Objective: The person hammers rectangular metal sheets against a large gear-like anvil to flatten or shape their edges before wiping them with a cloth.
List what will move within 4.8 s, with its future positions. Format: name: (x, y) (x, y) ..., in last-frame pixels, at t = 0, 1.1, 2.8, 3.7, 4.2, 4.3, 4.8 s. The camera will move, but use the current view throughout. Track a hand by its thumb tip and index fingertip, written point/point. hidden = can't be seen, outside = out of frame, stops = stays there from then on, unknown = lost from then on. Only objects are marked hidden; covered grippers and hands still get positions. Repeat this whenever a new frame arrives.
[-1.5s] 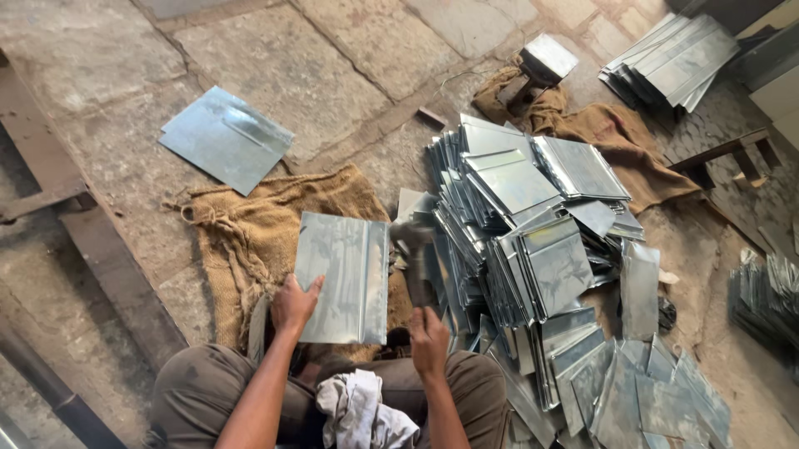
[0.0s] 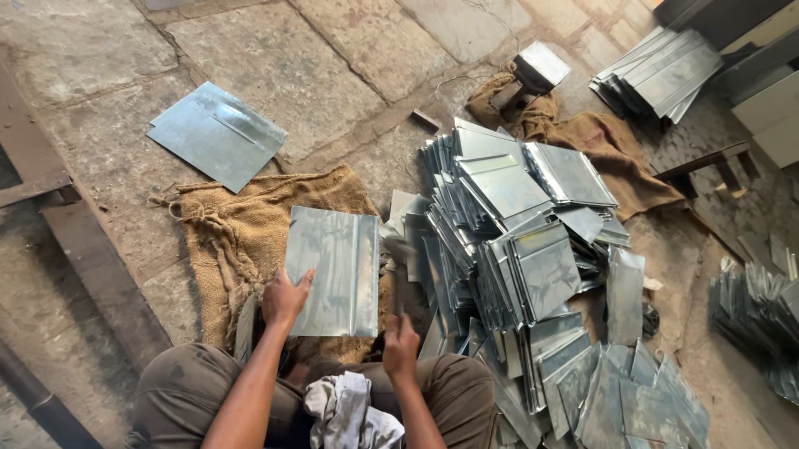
rectangular metal sheet: (332, 272) (339, 303) (342, 299) (339, 295) stops
hammer: (401, 282) (656, 328) (431, 267) (456, 238) (387, 273) (415, 254) (385, 286)
left hand: (312, 273)/(284, 274) (316, 302)/(292, 303) (319, 297)/(291, 289) (317, 294)/(293, 296) (317, 291)/(292, 294) (316, 291)/(289, 286) (323, 289)/(298, 294)
right hand: (396, 315)/(391, 329) (570, 332)/(547, 301) (409, 309)/(407, 300) (435, 299)/(433, 295) (393, 314)/(391, 315) (419, 302)/(411, 307) (396, 313)/(393, 313)

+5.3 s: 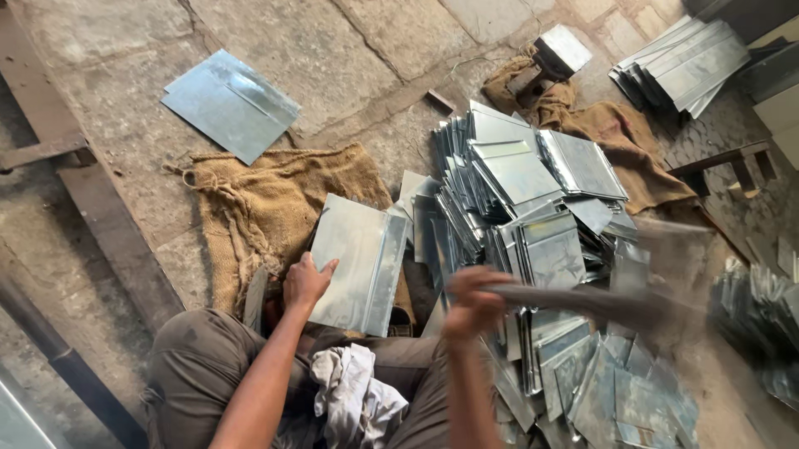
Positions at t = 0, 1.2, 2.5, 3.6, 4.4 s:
rectangular metal sheet: (357, 264) (357, 270) (370, 204) (372, 198) (373, 196)
hammer: (581, 303) (430, 248) (471, 260) (414, 274) (462, 252)
left hand: (336, 261)/(312, 264) (337, 267)/(311, 270) (349, 207)/(324, 191) (368, 205)/(356, 183) (364, 202)/(352, 184)
right hand: (485, 298)/(474, 287) (412, 288)/(411, 298) (456, 296)/(445, 306) (410, 296)/(405, 306) (445, 293)/(443, 299)

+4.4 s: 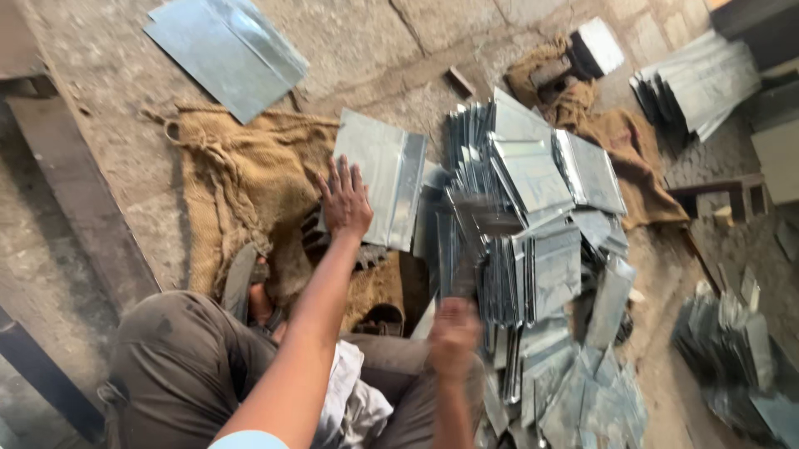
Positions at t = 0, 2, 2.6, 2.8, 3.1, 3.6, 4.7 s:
hammer: (469, 264) (661, 331) (496, 260) (649, 389) (401, 269) (495, 312) (454, 285)
right hand: (444, 307)/(440, 312) (556, 353)/(548, 329) (466, 308)/(452, 308) (549, 347)/(534, 328) (398, 295)/(394, 306) (447, 312)/(438, 304) (413, 307)/(407, 308)

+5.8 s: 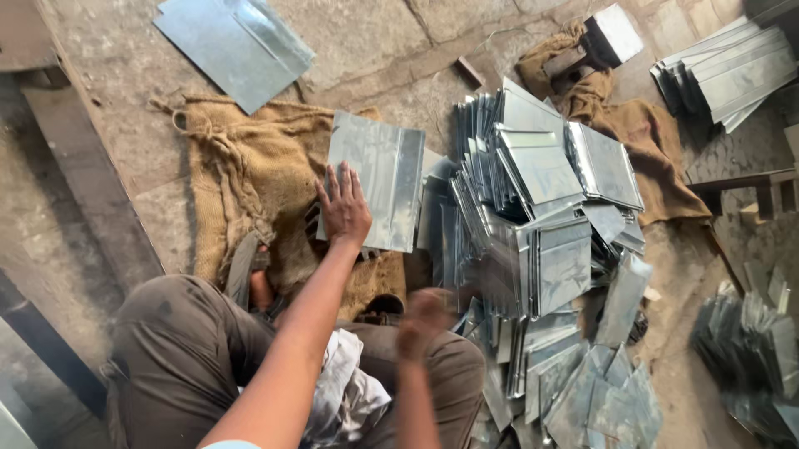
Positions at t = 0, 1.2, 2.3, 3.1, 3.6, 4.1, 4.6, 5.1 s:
rectangular metal sheet: (373, 182) (371, 196) (384, 217) (363, 208) (368, 174) stops
hammer: (468, 284) (421, 269) (487, 289) (454, 269) (467, 263) (409, 248) (399, 252) (417, 256)
left hand: (355, 198)/(349, 170) (356, 199)/(347, 175) (351, 204)/(348, 208) (373, 227)/(353, 196) (370, 186)/(363, 157) stops
right hand: (436, 289)/(427, 293) (412, 297)/(411, 300) (472, 306)/(452, 314) (441, 298)/(427, 314) (450, 307)/(432, 313) (402, 280)/(391, 291) (403, 278)/(394, 289) (402, 280)/(394, 285)

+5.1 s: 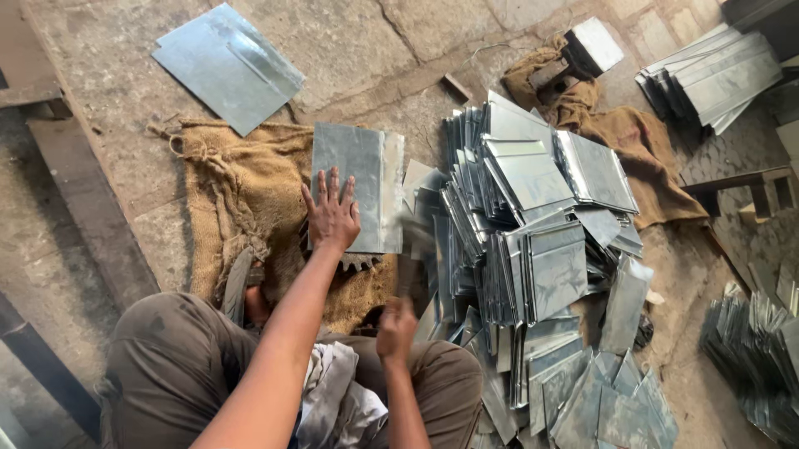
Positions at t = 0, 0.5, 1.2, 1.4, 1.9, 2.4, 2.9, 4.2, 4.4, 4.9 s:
rectangular metal sheet: (357, 188) (358, 188) (359, 190) (360, 188) (357, 190) (356, 191) (358, 190) (362, 202) (358, 205) (336, 179)
hammer: (407, 268) (407, 271) (420, 284) (434, 285) (393, 281) (398, 277) (405, 273) (400, 278) (407, 282) (486, 283)
left hand: (355, 202)/(349, 174) (354, 198)/(348, 171) (351, 196)/(346, 170) (351, 195)/(345, 170) (351, 198)/(344, 173) (351, 197)/(344, 172) (355, 205)/(350, 179) (356, 211)/(340, 180) (343, 208)/(311, 182) (325, 186)/(284, 164)
right hand: (393, 292)/(387, 298) (396, 298)/(394, 308) (415, 323)/(403, 336) (412, 323)/(398, 333) (393, 314)/(387, 327) (393, 318)/(388, 314) (406, 322)/(403, 309) (394, 316)/(390, 308) (407, 320)/(397, 316) (449, 329)/(446, 309)

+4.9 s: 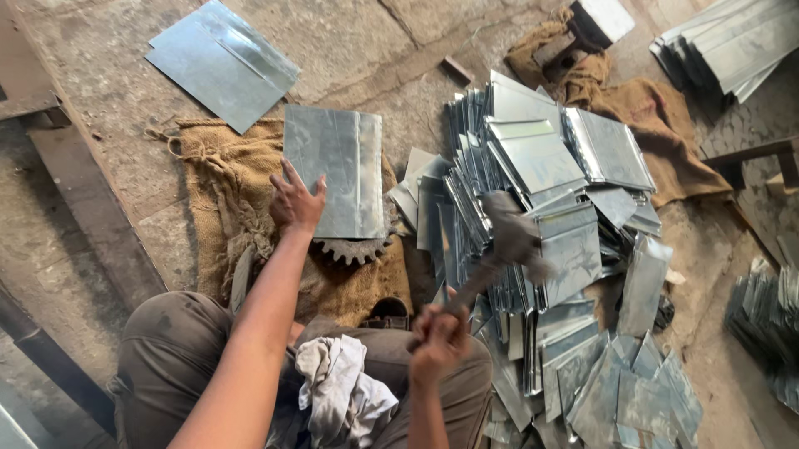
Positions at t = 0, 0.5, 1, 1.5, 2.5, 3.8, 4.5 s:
rectangular metal sheet: (333, 172) (338, 173) (339, 175) (335, 262) (324, 274) (325, 246) (324, 233)
hammer: (484, 274) (437, 267) (394, 277) (429, 269) (407, 252) (407, 259) (389, 266)
left hand: (322, 179)/(280, 158) (325, 177)/(288, 156) (322, 175)/(284, 154) (316, 268)/(270, 240) (305, 272)/(272, 266) (303, 237)/(270, 232) (303, 224)/(271, 223)
right hand: (448, 320)/(445, 300) (416, 306)/(412, 292) (392, 311)/(383, 318) (419, 308)/(411, 311) (401, 294)/(406, 279) (402, 301)/(408, 287) (390, 300)/(386, 289)

